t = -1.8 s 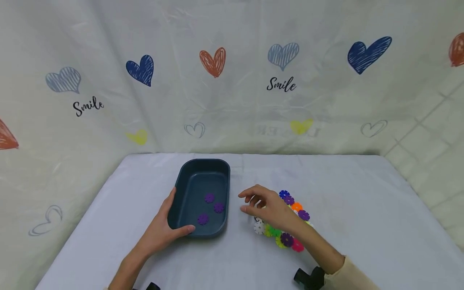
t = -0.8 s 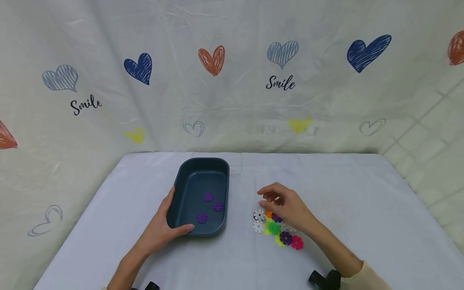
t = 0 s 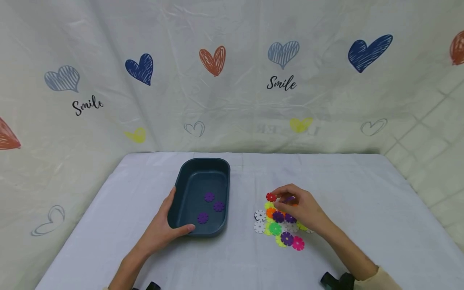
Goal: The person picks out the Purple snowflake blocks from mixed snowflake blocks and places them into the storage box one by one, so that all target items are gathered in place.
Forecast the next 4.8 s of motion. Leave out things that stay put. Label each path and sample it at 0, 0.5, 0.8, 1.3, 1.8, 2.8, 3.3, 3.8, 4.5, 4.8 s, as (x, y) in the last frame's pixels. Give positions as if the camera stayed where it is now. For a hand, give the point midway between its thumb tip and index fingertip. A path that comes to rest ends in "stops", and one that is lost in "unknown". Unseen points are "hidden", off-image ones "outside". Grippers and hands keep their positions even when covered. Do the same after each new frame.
purple snowflake block: hidden (281, 205) (281, 205) (281, 205) (282, 207) (282, 208) (282, 203) (280, 197) (273, 192) (269, 191)
right hand: (280, 201) (284, 204) (285, 205) (286, 208) (287, 208) (285, 209) (285, 205) (285, 199) (278, 192) (274, 191)

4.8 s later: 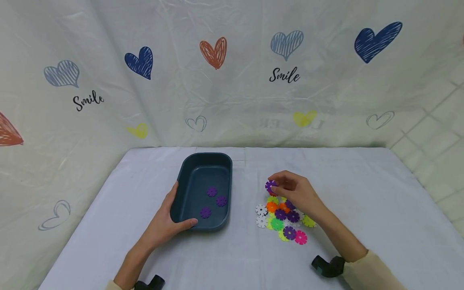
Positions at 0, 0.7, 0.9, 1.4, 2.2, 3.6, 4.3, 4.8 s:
purple snowflake block: (271, 186) (264, 183) (261, 185) (258, 184) (249, 187) (230, 193) (225, 196) (222, 198)
right hand: (276, 186) (269, 184) (267, 185) (264, 184) (254, 187) (237, 192) (230, 195) (227, 197)

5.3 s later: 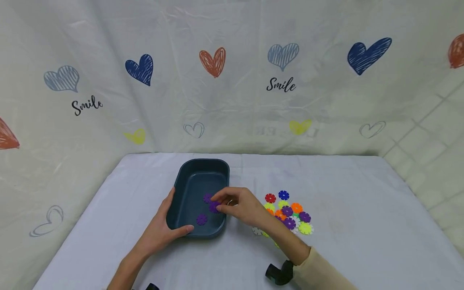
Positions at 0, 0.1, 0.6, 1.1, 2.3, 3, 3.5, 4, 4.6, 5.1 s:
purple snowflake block: (215, 206) (214, 206) (215, 224) stops
white snowflake block: (258, 216) (258, 216) (258, 216) (258, 216) (258, 216) (258, 216) (258, 216) (256, 213) (252, 216) (246, 219)
right hand: (220, 205) (220, 205) (226, 200) (235, 199) (255, 203) (264, 210) (265, 215) (263, 215) (262, 217) (263, 212)

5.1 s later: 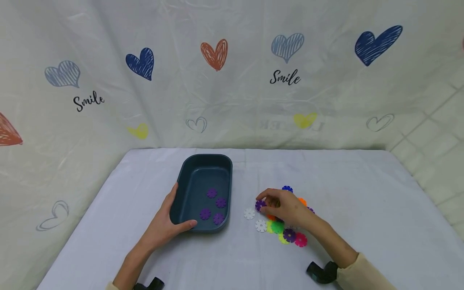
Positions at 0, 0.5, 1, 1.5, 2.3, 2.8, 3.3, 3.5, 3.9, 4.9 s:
purple snowflake block: (260, 206) (261, 203) (258, 198) (256, 196) (251, 192) (245, 193) (239, 194) (238, 194) (234, 192) (228, 188)
right hand: (267, 208) (267, 203) (264, 199) (263, 196) (257, 191) (251, 192) (245, 193) (244, 192) (239, 191) (235, 186)

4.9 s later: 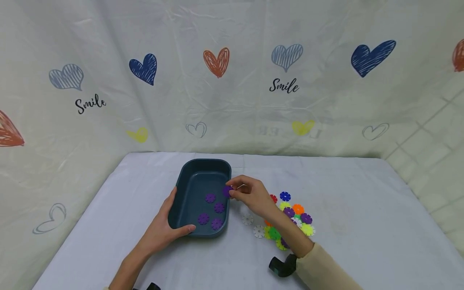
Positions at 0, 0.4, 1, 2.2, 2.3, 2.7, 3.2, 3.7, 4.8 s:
right hand: (234, 190) (231, 188) (230, 187) (234, 183) (235, 183) (240, 183) (246, 186) (252, 186) (264, 189)

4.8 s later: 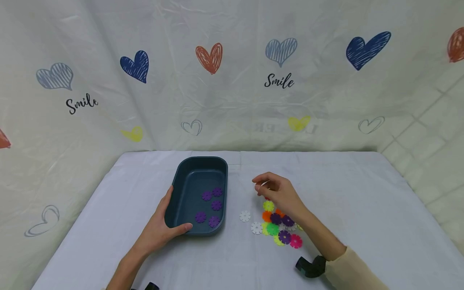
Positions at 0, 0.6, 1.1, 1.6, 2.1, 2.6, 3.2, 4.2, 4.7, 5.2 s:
right hand: (260, 186) (270, 187) (275, 191) (281, 196) (287, 198) (290, 202) (292, 207) (290, 209) (289, 208) (288, 203)

